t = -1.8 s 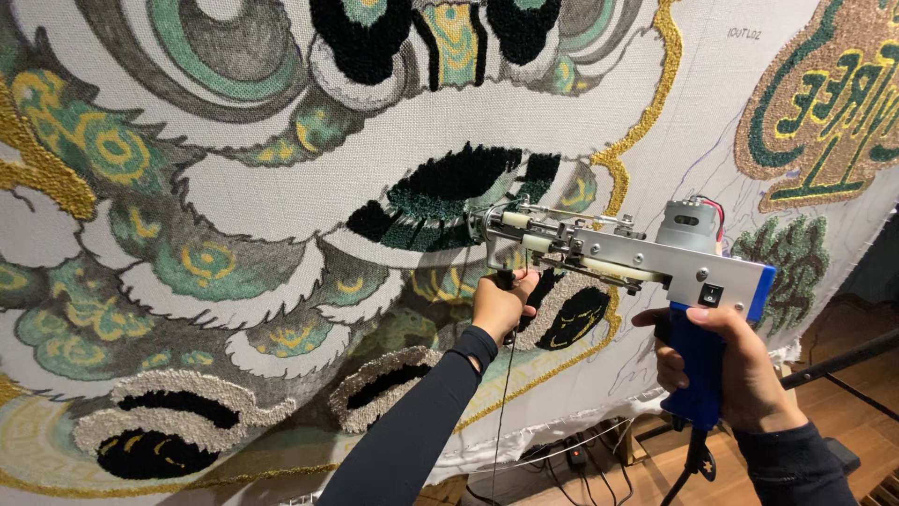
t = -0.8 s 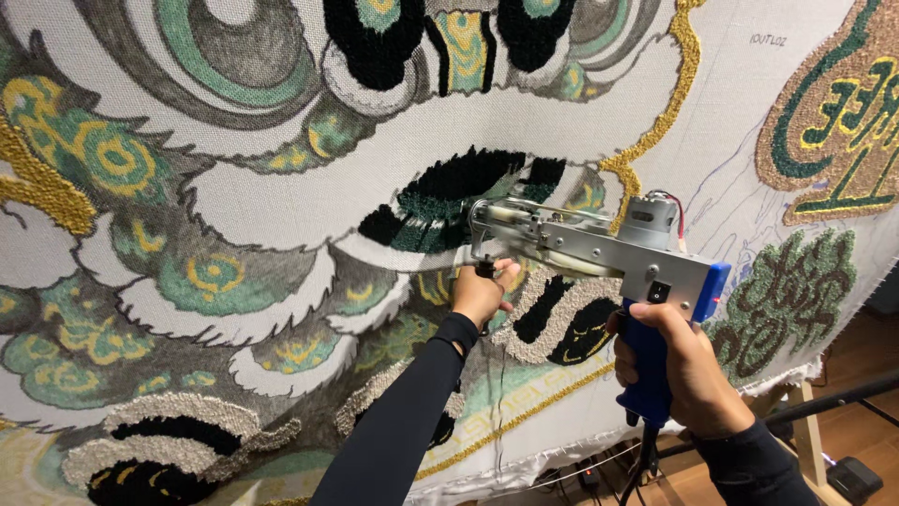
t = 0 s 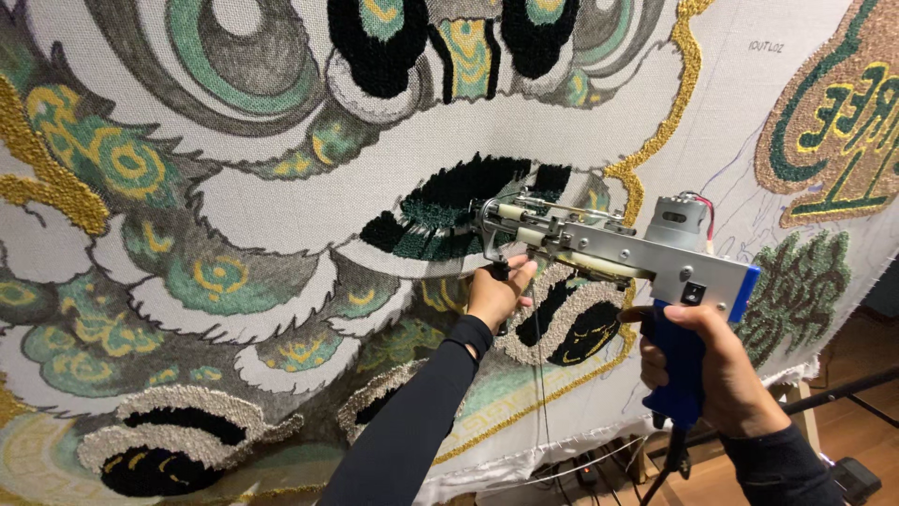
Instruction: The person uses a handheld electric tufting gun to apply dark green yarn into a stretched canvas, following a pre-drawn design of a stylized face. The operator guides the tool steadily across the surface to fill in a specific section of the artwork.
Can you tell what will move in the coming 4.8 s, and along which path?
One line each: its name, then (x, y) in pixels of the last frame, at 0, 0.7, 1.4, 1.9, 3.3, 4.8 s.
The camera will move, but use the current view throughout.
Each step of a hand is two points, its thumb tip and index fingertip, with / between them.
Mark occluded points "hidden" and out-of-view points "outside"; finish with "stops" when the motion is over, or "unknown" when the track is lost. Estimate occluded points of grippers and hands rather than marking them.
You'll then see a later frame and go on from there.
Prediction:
silver and blue electric tufting gun: (646, 261) (700, 278) (712, 281) (681, 283) (668, 277) (637, 253)
left hand: (532, 266)/(527, 258) (560, 280)/(545, 281) (567, 283)/(566, 283) (551, 301)/(549, 307) (546, 291)/(542, 293) (522, 262)/(514, 268)
right hand: (674, 310)/(626, 318) (758, 341)/(677, 338) (769, 344)/(687, 339) (730, 338)/(662, 341) (713, 327)/(651, 334) (653, 300)/(613, 319)

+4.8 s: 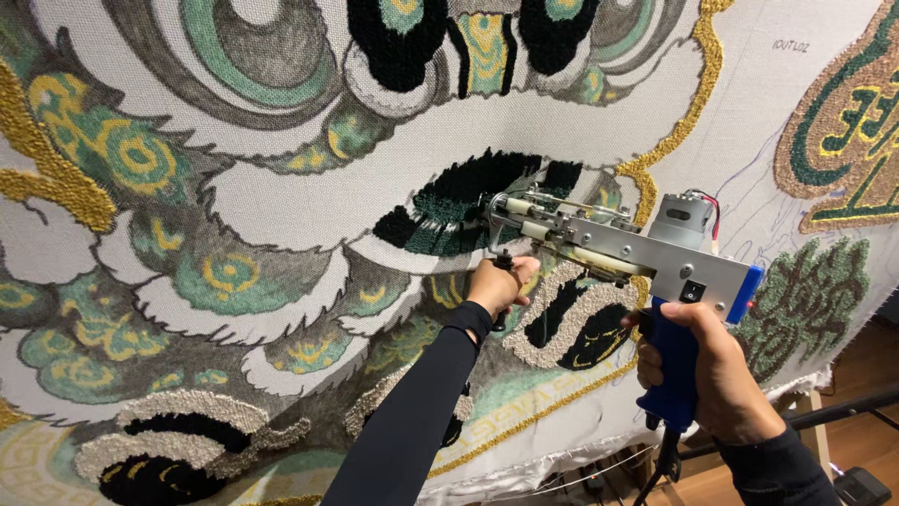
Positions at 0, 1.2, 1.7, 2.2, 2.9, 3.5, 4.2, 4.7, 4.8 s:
silver and blue electric tufting gun: (652, 259) (738, 290) (702, 293) (696, 291) (641, 274) (647, 262) (693, 271) (731, 284) (725, 285)
left hand: (531, 266)/(522, 271) (580, 300)/(581, 308) (563, 302)/(558, 316) (559, 298)/(555, 307) (529, 272)/(522, 275) (533, 258)/(524, 268) (559, 274)/(552, 263) (575, 289)/(570, 292) (576, 294)/(571, 290)
right hand: (671, 307)/(629, 326) (810, 356)/(707, 349) (756, 356)/(678, 352) (743, 349)/(669, 348) (652, 325)/(624, 340) (667, 310)/(631, 333) (739, 328)/(667, 325) (795, 353)/(702, 342) (789, 353)/(700, 344)

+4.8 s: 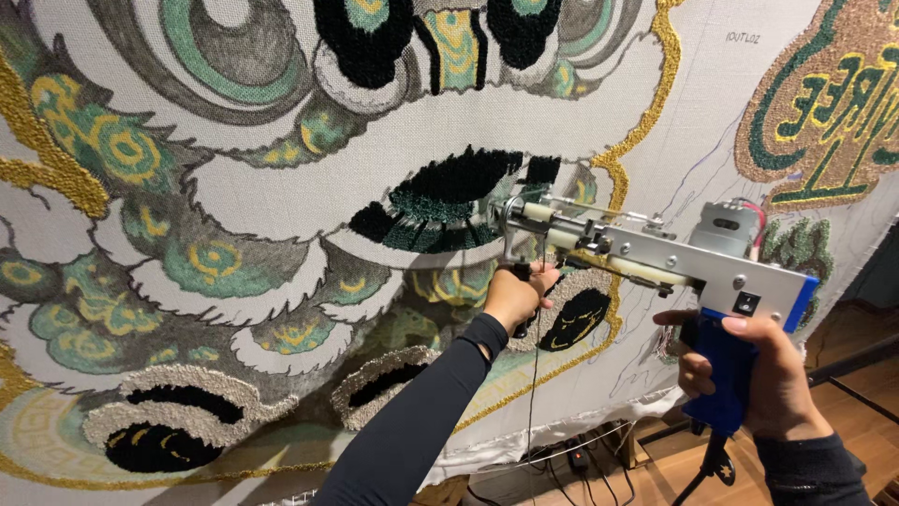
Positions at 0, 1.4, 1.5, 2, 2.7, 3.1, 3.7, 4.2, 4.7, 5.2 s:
silver and blue electric tufting gun: (685, 263) (630, 254) (623, 253) (611, 243) (634, 242) (677, 259) (674, 273) (665, 270) (626, 258) (616, 247)
left hand: (552, 276)/(549, 273) (521, 260)/(520, 263) (516, 256)/(515, 258) (505, 247)/(502, 251) (524, 248)/(522, 245) (544, 258)/(551, 264) (544, 280)/(546, 284) (540, 278)/(540, 284) (517, 257)/(515, 262) (511, 241)/(507, 254)
right hand: (733, 321)/(660, 317) (649, 302)/(603, 303) (633, 299)/(595, 303) (622, 286)/(595, 305) (659, 291)/(611, 298) (721, 315)/(653, 313) (720, 330)/(650, 329) (704, 323)/(639, 326) (640, 308)/(597, 310) (629, 295)/(599, 314)

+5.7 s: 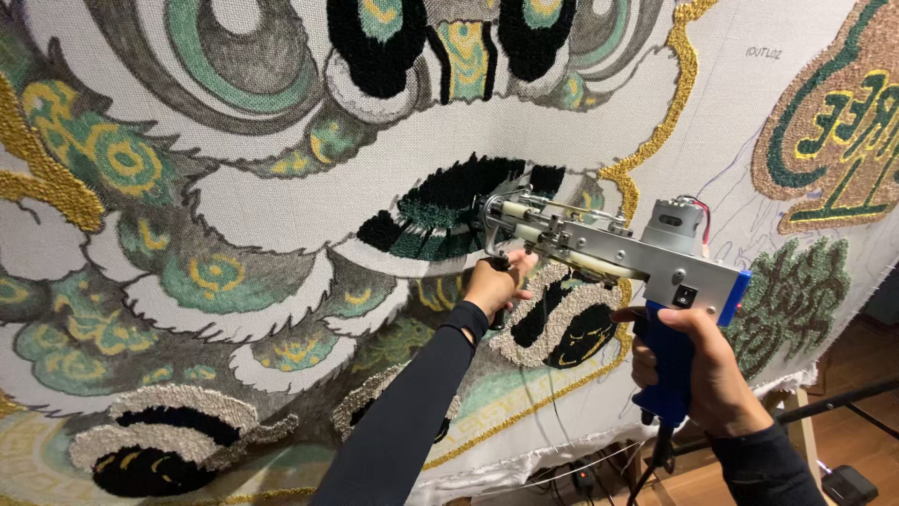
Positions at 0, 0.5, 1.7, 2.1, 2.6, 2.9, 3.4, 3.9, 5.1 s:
silver and blue electric tufting gun: (645, 260) (690, 281) (680, 291) (660, 276) (631, 265) (631, 262) (636, 257) (684, 271) (682, 288)
left hand: (533, 257)/(526, 255) (565, 278)/(562, 280) (566, 298)/(562, 293) (552, 284)/(548, 280) (527, 265)/(521, 264) (527, 260)/(526, 259) (530, 254)/(523, 249) (552, 272)/(554, 279) (553, 296)/(551, 303)
right hand: (669, 314)/(618, 320) (733, 345)/(663, 338) (726, 350)/(658, 343) (692, 329)/(636, 329) (647, 313)/(613, 333) (648, 309)/(614, 330) (655, 305)/(608, 316) (729, 329)/(660, 329) (732, 348)/(663, 347)

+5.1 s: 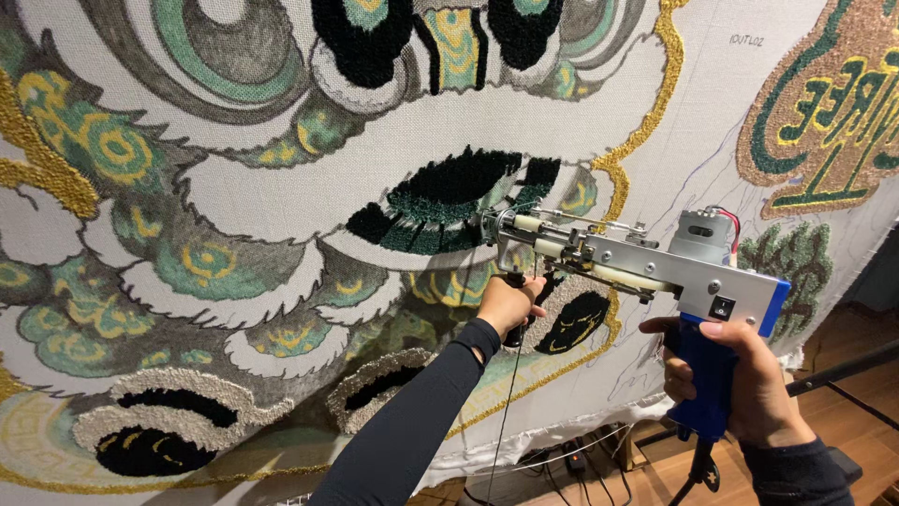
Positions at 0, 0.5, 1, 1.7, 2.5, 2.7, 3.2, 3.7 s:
silver and blue electric tufting gun: (666, 270) (657, 267) (650, 266) (620, 245) (641, 240) (658, 243) (714, 256) (684, 265)
left hand: (542, 281)/(541, 287) (540, 276)/(535, 283) (537, 267)/(533, 269) (514, 245)/(513, 248) (530, 246)/(526, 239) (540, 253)/(540, 252) (570, 273)/(560, 278) (556, 282)/(550, 281)
right hand: (710, 325)/(645, 326) (696, 322)/(639, 322) (684, 320)/(629, 319) (630, 292)/(602, 311) (665, 289)/(619, 298) (694, 298)/(634, 299) (766, 322)/(680, 316) (730, 324)/(659, 320)

